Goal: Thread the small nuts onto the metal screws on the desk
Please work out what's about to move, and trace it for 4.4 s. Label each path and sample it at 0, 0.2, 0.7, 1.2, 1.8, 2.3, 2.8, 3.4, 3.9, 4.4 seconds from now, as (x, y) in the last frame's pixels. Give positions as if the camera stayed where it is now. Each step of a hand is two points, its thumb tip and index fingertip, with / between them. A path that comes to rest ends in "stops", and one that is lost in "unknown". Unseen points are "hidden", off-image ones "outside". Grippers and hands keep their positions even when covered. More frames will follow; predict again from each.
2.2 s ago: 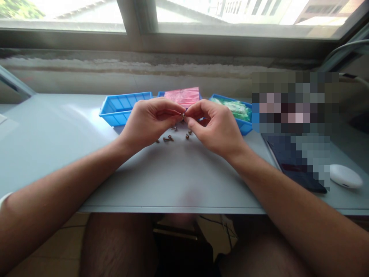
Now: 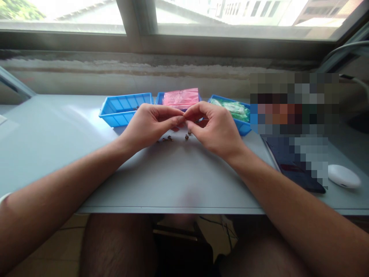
small metal screw with nut: (185, 119) (183, 118) (186, 117) (186, 119) (181, 116) (180, 109) (170, 99) hidden hidden hidden
small metal screw with nut: (187, 138) (187, 138) (187, 138) (187, 138) (187, 138) (187, 138) hidden hidden (185, 133) (186, 114)
left hand: (188, 120)/(188, 118) (184, 123)/(186, 119) (186, 124)/(186, 114) (188, 120)/(188, 119) (185, 123)/(184, 107) (185, 119)/(179, 109) (168, 106)/(176, 107) (153, 105)/(149, 107) (171, 116)/(179, 115) (182, 119)/(187, 117)
right hand: (186, 124)/(184, 121) (186, 121)/(185, 120) (188, 127)/(183, 116) (187, 124)/(184, 121) (187, 121)/(186, 120) (185, 125)/(185, 127) (187, 134)/(179, 133) (191, 135)/(178, 135) (191, 134)/(179, 134) (186, 119)/(190, 115)

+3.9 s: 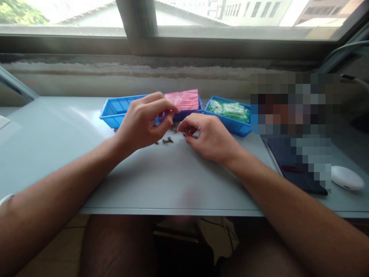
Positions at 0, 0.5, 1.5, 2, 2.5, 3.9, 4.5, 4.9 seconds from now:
small metal screw with nut: (184, 134) (185, 116) (187, 120) (185, 120) (185, 116) (184, 118) (184, 118) (173, 104)
left hand: (171, 117)/(179, 117) (182, 121)/(186, 118) (188, 120)/(186, 124) (182, 125)/(186, 118) (186, 118)/(185, 125) (182, 125)/(186, 120) (185, 126)/(185, 110) (174, 109)/(176, 104)
right hand: (190, 135)/(178, 135) (185, 120)/(189, 117) (188, 122)/(186, 122) (187, 126)/(186, 125) (186, 123)/(187, 121) (187, 124)/(185, 122) (187, 123)/(188, 118) (182, 129)/(184, 126)

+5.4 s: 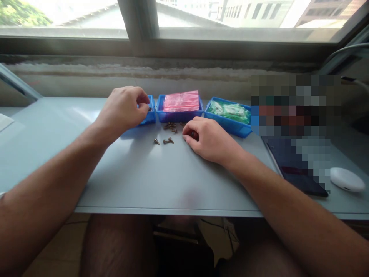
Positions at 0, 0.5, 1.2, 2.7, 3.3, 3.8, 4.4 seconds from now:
small metal screw with nut: (184, 135) (182, 120) (185, 119) (183, 121) (186, 119) (186, 122) (183, 116)
left hand: (146, 108)/(149, 106) (179, 119)/(183, 118) (188, 118)/(186, 116) (188, 126)/(186, 122) (187, 125)/(187, 123) (191, 124)/(191, 120) (191, 123)/(186, 115)
right hand: (190, 137)/(184, 139) (189, 126)/(186, 125) (188, 122)/(188, 123) (188, 124)/(186, 123) (188, 127)/(185, 118) (192, 125)/(184, 124) (187, 120)/(191, 108)

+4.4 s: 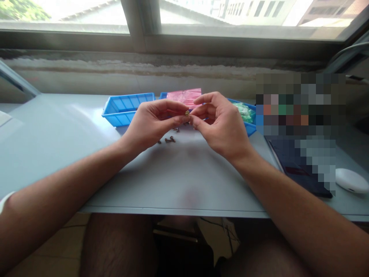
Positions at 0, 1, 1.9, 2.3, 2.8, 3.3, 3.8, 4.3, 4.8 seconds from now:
small metal screw with nut: (187, 113) (171, 92) hidden hidden hidden hidden hidden hidden hidden
small metal screw with nut: hidden hidden hidden hidden hidden hidden (187, 129) (188, 122) (191, 123)
pile of small metal screws: hidden (174, 126) (174, 126) (185, 125) (187, 127) (184, 128) (186, 131) stops
left hand: (194, 121)/(189, 112) (179, 99)/(173, 91) (172, 123)/(176, 125) (170, 149)/(158, 136) (173, 139)/(159, 137) (178, 136)/(178, 135) (181, 131)/(187, 129) (184, 126)/(191, 123) (185, 126)/(192, 125)
right hand: (190, 118)/(194, 106) (186, 121)/(189, 113) (211, 112)/(206, 112) (209, 129)/(199, 124) (199, 132)/(196, 125) (191, 132)/(185, 131) (195, 130)/(186, 129) (188, 126)/(190, 122) (194, 129)/(193, 126)

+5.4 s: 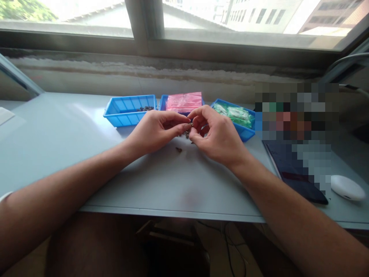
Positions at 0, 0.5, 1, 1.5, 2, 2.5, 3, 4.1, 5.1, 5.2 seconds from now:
small metal screw with nut: (191, 125) (187, 123) (188, 123) (187, 124) (189, 123) (190, 126) (188, 124) (178, 108) hidden hidden
small metal screw with nut: hidden hidden hidden hidden hidden hidden hidden (194, 141) (193, 135) (194, 133)
left hand: (188, 128)/(192, 126) (186, 128)/(190, 122) (186, 127)/(192, 117) (187, 128)/(190, 124) (186, 128)/(192, 117) (190, 129)/(193, 126) (186, 130)/(191, 124) (179, 112)/(181, 107) (158, 104)/(164, 98) (169, 108)/(175, 105)
right hand: (193, 133)/(190, 125) (193, 129)/(188, 127) (192, 132)/(185, 125) (191, 129)/(189, 129) (193, 131)/(187, 121) (190, 129)/(189, 128) (190, 130)/(189, 128) (190, 127)/(192, 128) (200, 136)/(187, 134) (199, 134)/(187, 131)

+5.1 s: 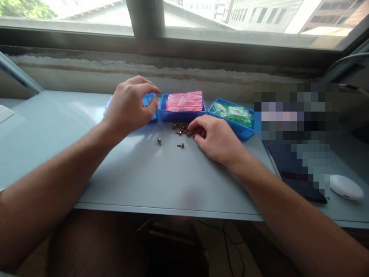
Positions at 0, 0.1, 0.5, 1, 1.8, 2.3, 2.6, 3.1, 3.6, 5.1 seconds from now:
small metal screw with nut: (193, 134) (194, 132) (191, 117) (188, 120) (189, 125) (189, 122) (190, 121) (189, 125) (189, 124) (188, 121)
left hand: (159, 103)/(165, 97) (170, 107)/(176, 104) (193, 122)/(194, 117) (190, 123)/(188, 124) (191, 124)/(190, 127) (188, 129)/(190, 124) (189, 129)/(191, 121) (191, 127)/(192, 124) (187, 129)/(191, 125) (188, 128)/(191, 123)
right hand: (200, 135)/(187, 133) (200, 133)/(187, 130) (195, 122)/(187, 110) (194, 125)/(186, 123) (189, 127)/(190, 127) (191, 129)/(190, 126) (190, 132)/(191, 123) (191, 128)/(189, 127) (191, 131)/(190, 128) (191, 125)/(189, 124)

